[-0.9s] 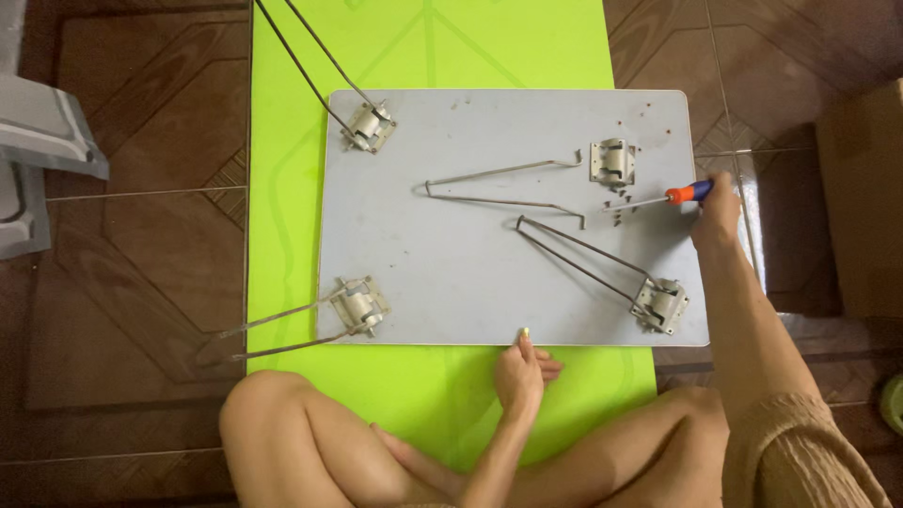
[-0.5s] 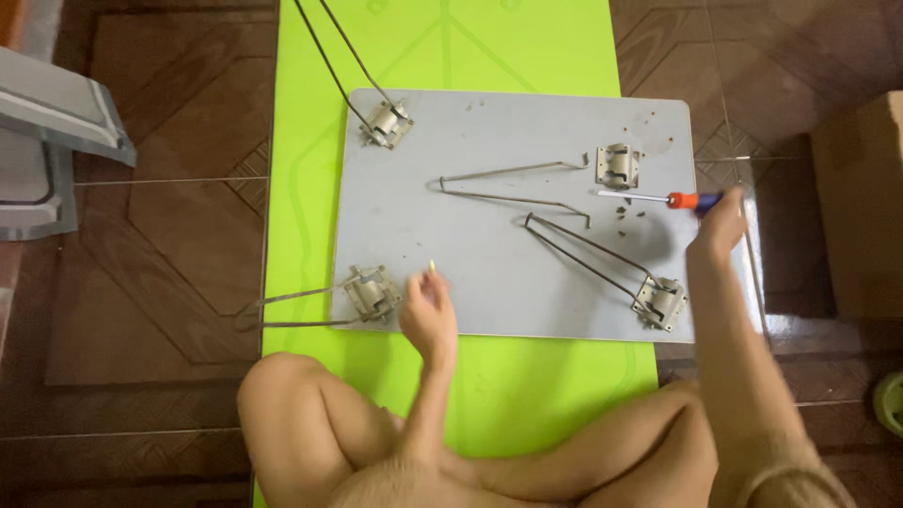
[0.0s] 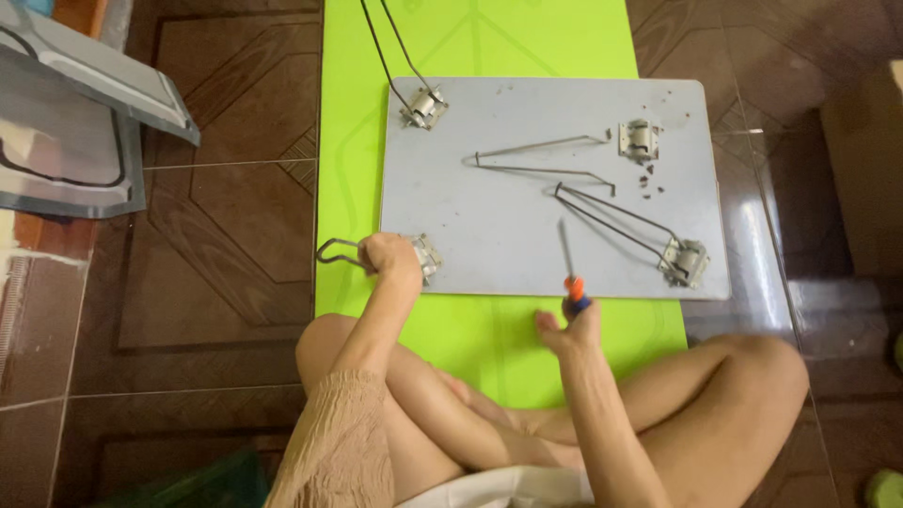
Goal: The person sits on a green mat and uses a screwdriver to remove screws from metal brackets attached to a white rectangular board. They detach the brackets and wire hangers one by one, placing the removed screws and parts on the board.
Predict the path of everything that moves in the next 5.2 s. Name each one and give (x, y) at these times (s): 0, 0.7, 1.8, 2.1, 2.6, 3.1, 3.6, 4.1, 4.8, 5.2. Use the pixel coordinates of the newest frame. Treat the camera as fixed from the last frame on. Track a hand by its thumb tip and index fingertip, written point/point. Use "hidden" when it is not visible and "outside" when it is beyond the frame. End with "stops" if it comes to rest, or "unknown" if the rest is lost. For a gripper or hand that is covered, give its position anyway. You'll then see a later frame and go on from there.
white rectangular board: (550, 188) (565, 204) (513, 174) (523, 170) (528, 189) stops
orange and blue screwdriver: (573, 284) (575, 273) (606, 181) (627, 176) (639, 251) (579, 284) (575, 285) (584, 289) (581, 289) (575, 296)
left hand: (393, 264)/(382, 257) (422, 317)/(421, 316) (509, 308)/(498, 304) (558, 332)/(546, 322) (757, 455)/(748, 434) (587, 298)/(581, 268) (582, 295)/(579, 272) (579, 301)/(578, 276) (585, 303)/(572, 290) (575, 307)/(578, 286)
right hand: (581, 288)/(572, 287) (615, 269)/(599, 280) (626, 156)/(622, 166) (666, 159)/(653, 168) (685, 201)/(688, 218) (580, 250)/(603, 254) (573, 254)/(595, 258) (581, 282)/(600, 270) (576, 294)/(582, 290) (569, 303)/(601, 286)

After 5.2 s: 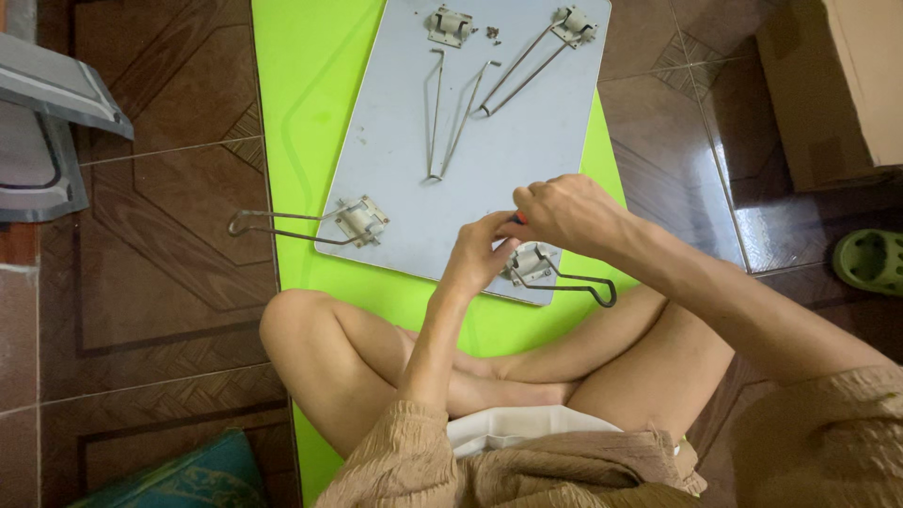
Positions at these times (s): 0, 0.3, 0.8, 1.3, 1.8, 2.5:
left hand: (519, 237)/(520, 216) (518, 233)/(503, 221) (527, 230)/(528, 204) (544, 229)/(520, 222) (527, 233)/(521, 215) (529, 242)/(523, 222)
right hand: (510, 232)/(538, 211) (498, 232)/(520, 210) (526, 225)/(544, 203) (517, 230)/(564, 227) (537, 231)/(527, 215) (522, 249)/(516, 217)

